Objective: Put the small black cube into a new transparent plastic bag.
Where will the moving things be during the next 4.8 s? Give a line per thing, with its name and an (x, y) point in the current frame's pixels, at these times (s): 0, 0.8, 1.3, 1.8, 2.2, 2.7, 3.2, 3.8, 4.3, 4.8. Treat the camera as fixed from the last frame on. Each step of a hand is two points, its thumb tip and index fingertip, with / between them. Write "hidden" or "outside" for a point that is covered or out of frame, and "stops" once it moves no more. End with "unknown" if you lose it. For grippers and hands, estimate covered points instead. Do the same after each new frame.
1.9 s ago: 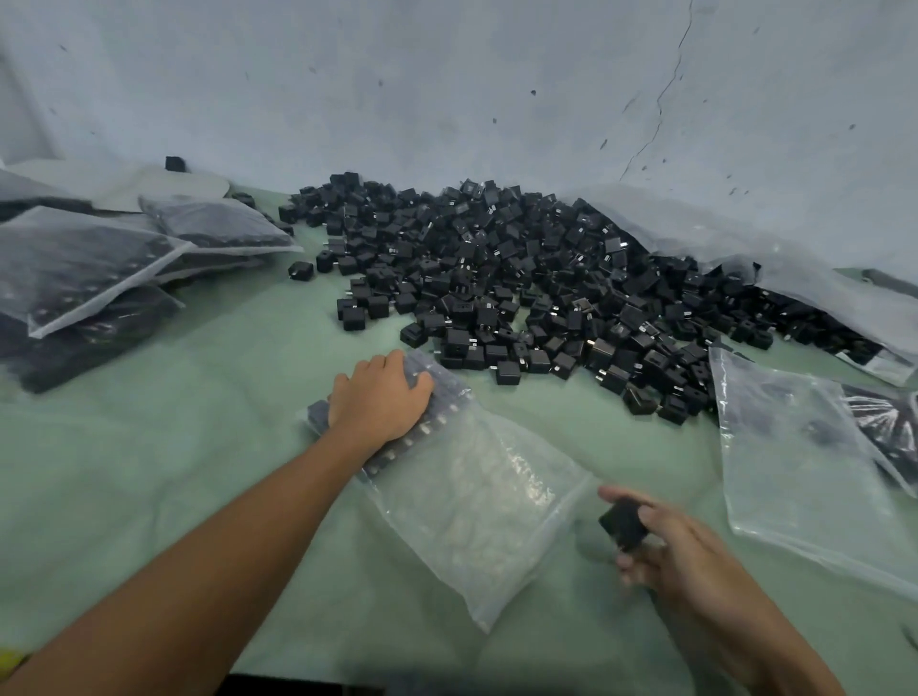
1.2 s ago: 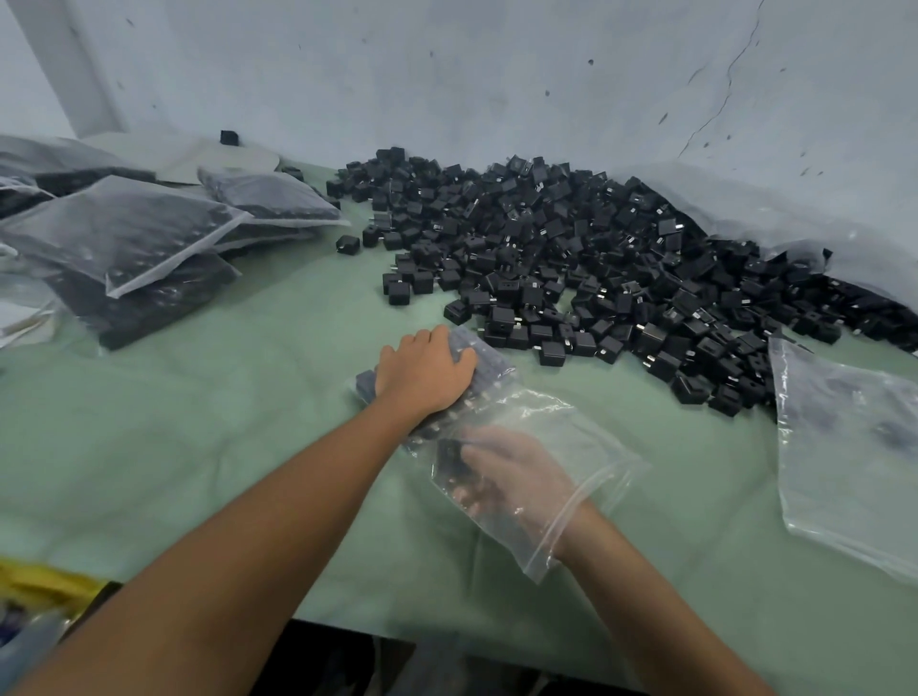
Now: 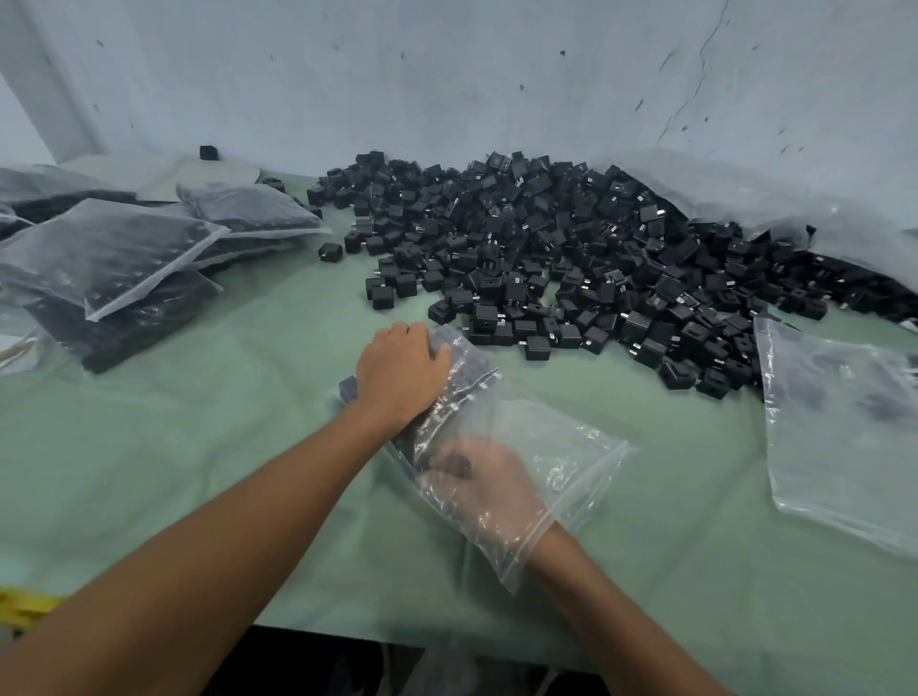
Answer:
small black cube adapter: (448, 466) (444, 466) (435, 470) (414, 464) (414, 464) (414, 464) hidden hidden hidden hidden
small black cube adapter: (677, 375) (677, 375) (677, 375) (677, 375) (664, 377) (620, 533) (448, 441) (456, 452) (451, 449) (431, 454)
left hand: (441, 341)/(424, 350) (403, 350)/(395, 346) (438, 399)/(398, 352) (433, 398)/(397, 356) (425, 397)/(392, 360) (420, 391)/(392, 359) (413, 386)/(393, 357) (416, 393)/(393, 357) (426, 401)/(394, 359) (439, 420)/(404, 366)
right hand: (426, 471)/(432, 467) (434, 468)/(427, 468) (423, 469)/(428, 476) (638, 456)/(620, 454) (666, 377)/(665, 367) (623, 559)/(609, 506) (452, 432)/(430, 432) (451, 452)/(438, 432) (436, 452)/(431, 458) (453, 498)/(440, 486)

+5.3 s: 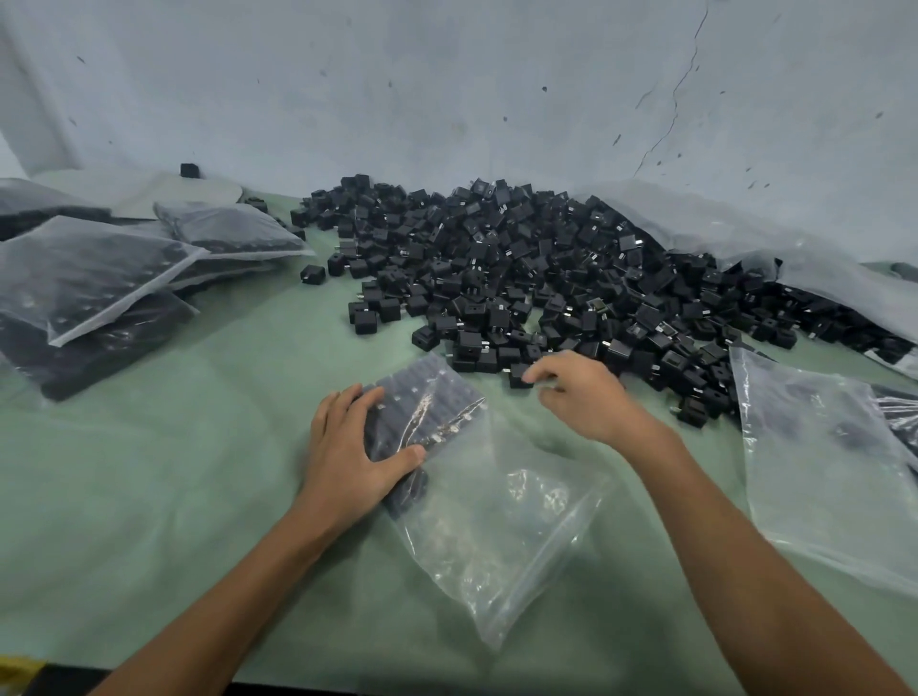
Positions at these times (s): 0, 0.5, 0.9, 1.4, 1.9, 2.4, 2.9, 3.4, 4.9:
small black cube adapter: (521, 376) (559, 367) (532, 570) (446, 457) (454, 465) (453, 470) (449, 467) (456, 471) hidden
left hand: (417, 448)/(381, 391) (418, 444)/(377, 386) (415, 444)/(380, 388) (415, 439)/(380, 387) (421, 442)/(383, 389) (424, 442)/(383, 391) (424, 438)/(382, 389) (418, 433)/(378, 390) (432, 437)/(381, 384)
right hand: (546, 389)/(527, 382) (560, 363)/(553, 356) (537, 572)/(517, 549) (448, 473)/(431, 469) (446, 470)/(435, 442) (434, 475)/(429, 452) (445, 468)/(439, 456) (428, 487)/(440, 448) (592, 397)/(605, 378)

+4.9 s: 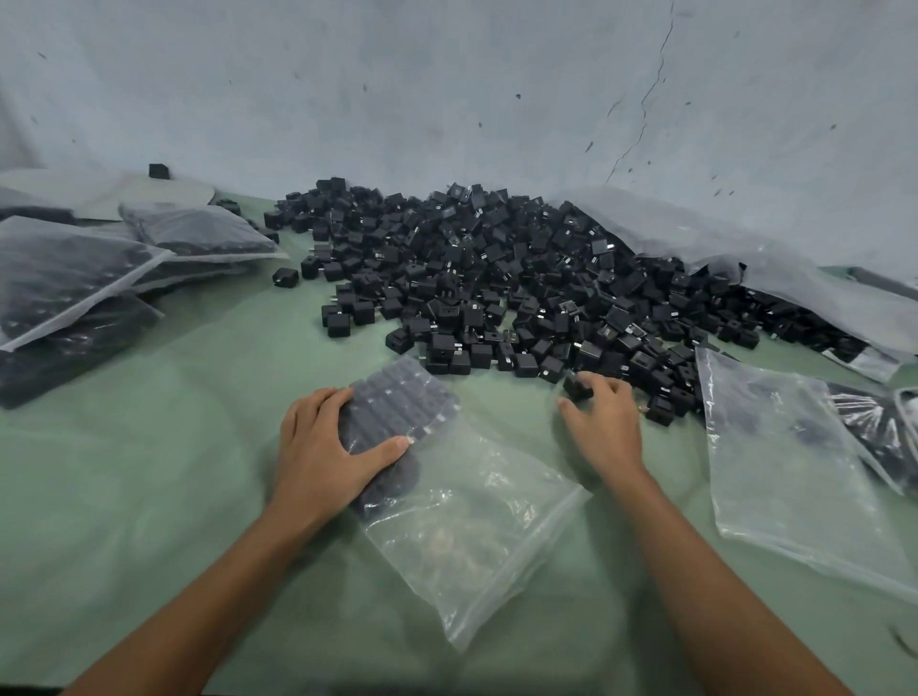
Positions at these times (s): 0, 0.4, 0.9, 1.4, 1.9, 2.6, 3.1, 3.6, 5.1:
small black cube adapter: (578, 387) (595, 392) (639, 469) (484, 529) (427, 452) (444, 465) (433, 458) (434, 463) hidden
left hand: (402, 440)/(352, 388) (403, 439)/(351, 388) (401, 438)/(351, 388) (400, 438)/(351, 388) (400, 439)/(351, 386) (402, 438)/(352, 387) (402, 438)/(352, 388) (401, 438)/(352, 389) (430, 424)/(380, 375)
right hand: (563, 398)/(577, 379) (612, 384)/(597, 386) (659, 457)/(634, 449) (509, 527)/(485, 507) (437, 457)/(426, 437) (422, 468)/(411, 462) (435, 455)/(425, 432) (432, 453)/(421, 463) (566, 517)/(555, 519)

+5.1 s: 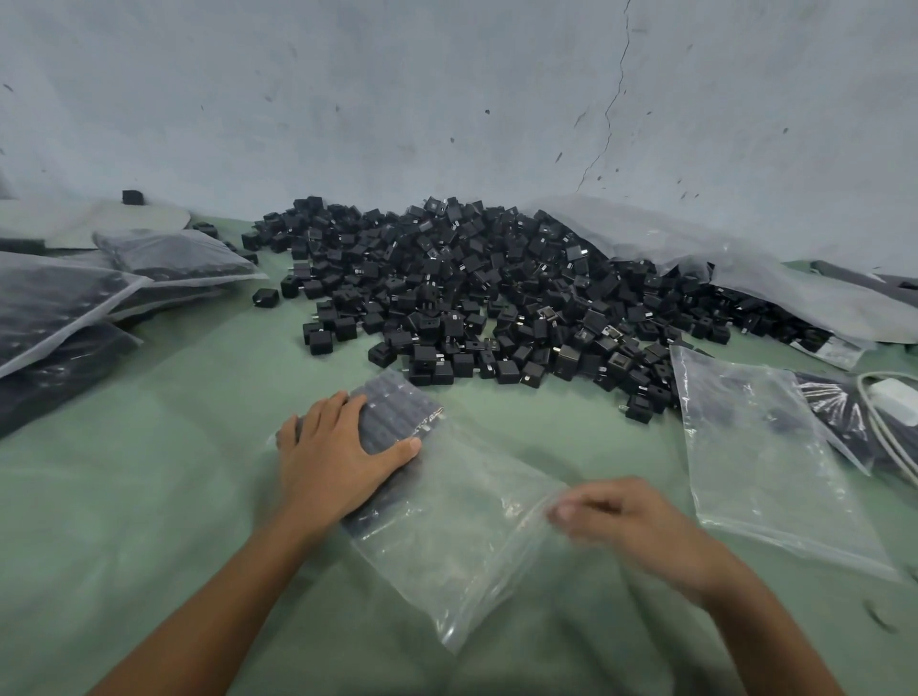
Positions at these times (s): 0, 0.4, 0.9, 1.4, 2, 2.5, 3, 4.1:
small black cube adapter: hidden hidden (541, 362) (625, 400) (490, 517) (439, 452) stops
right hand: (551, 518)/(540, 520) (546, 345)/(593, 318) (524, 367)/(542, 347) (629, 398)/(617, 377) (498, 520)/(490, 506) (422, 464)/(415, 455) (428, 443)/(422, 444) (429, 455)/(416, 441)

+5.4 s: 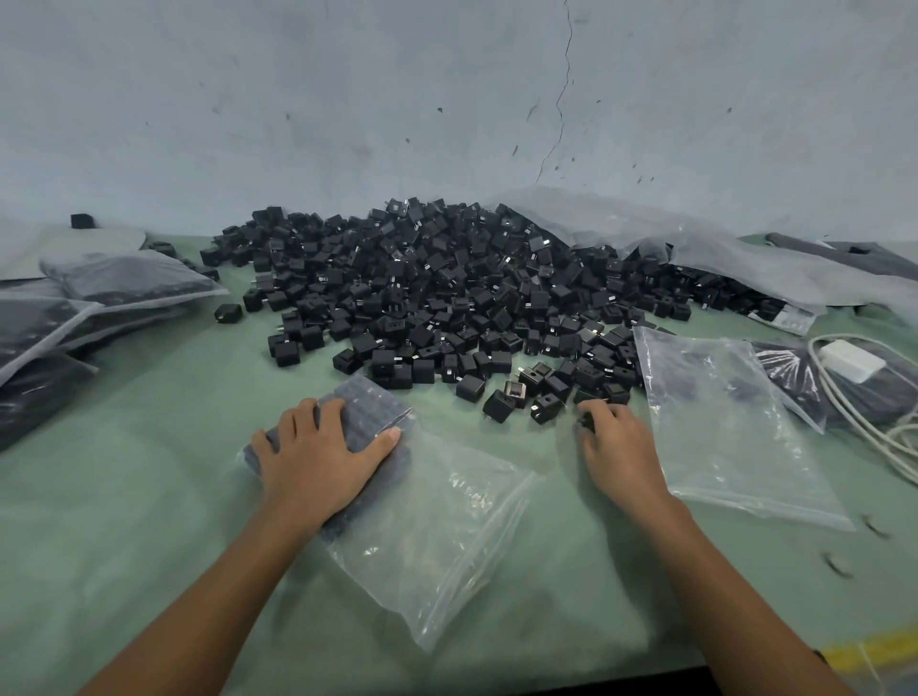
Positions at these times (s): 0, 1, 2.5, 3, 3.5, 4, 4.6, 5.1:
clear zip bag partly filled with black cubes: (394, 502) (394, 495) (392, 491) (389, 491) (367, 485) (367, 489) (370, 495) (372, 496)
small black cube adapter: (591, 420) (459, 561) (416, 460) (410, 455) hidden hidden hidden hidden
left hand: (392, 426)/(342, 405) (393, 427)/(344, 407) (396, 427)/(344, 405) (389, 425)/(348, 394) (375, 415)/(338, 387) (392, 407)/(338, 380) stops
right hand: (583, 426)/(581, 407) (454, 550)/(443, 519) (425, 464)/(414, 474) (415, 469)/(399, 483) unknown

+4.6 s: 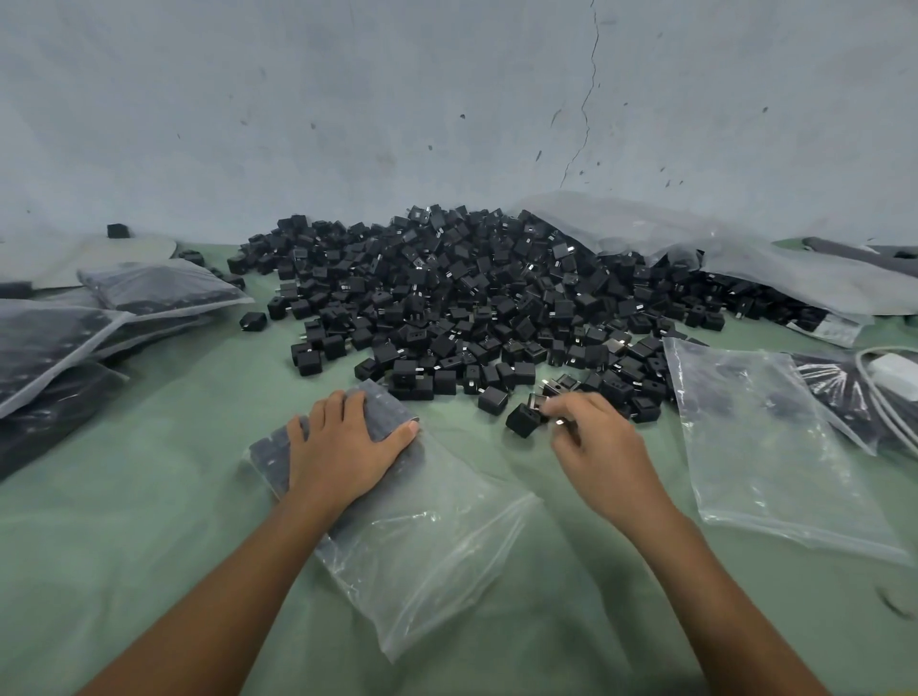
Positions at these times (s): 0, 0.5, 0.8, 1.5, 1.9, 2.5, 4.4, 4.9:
small black cube adapter: (524, 420) (522, 417) (537, 410) (456, 592) (408, 495) (442, 464) (419, 475) hidden
left hand: (414, 420)/(361, 390) (414, 420)/(361, 391) (413, 420)/(360, 391) (414, 420)/(360, 392) (412, 420)/(359, 392) (413, 421)/(361, 392) (404, 417)/(387, 389) unknown
right hand: (558, 434)/(539, 422) (508, 420)/(508, 405) (549, 386)/(514, 416) (460, 606)/(449, 589) (404, 509)/(386, 486) (435, 472)/(429, 468) (419, 482)/(427, 441) unknown

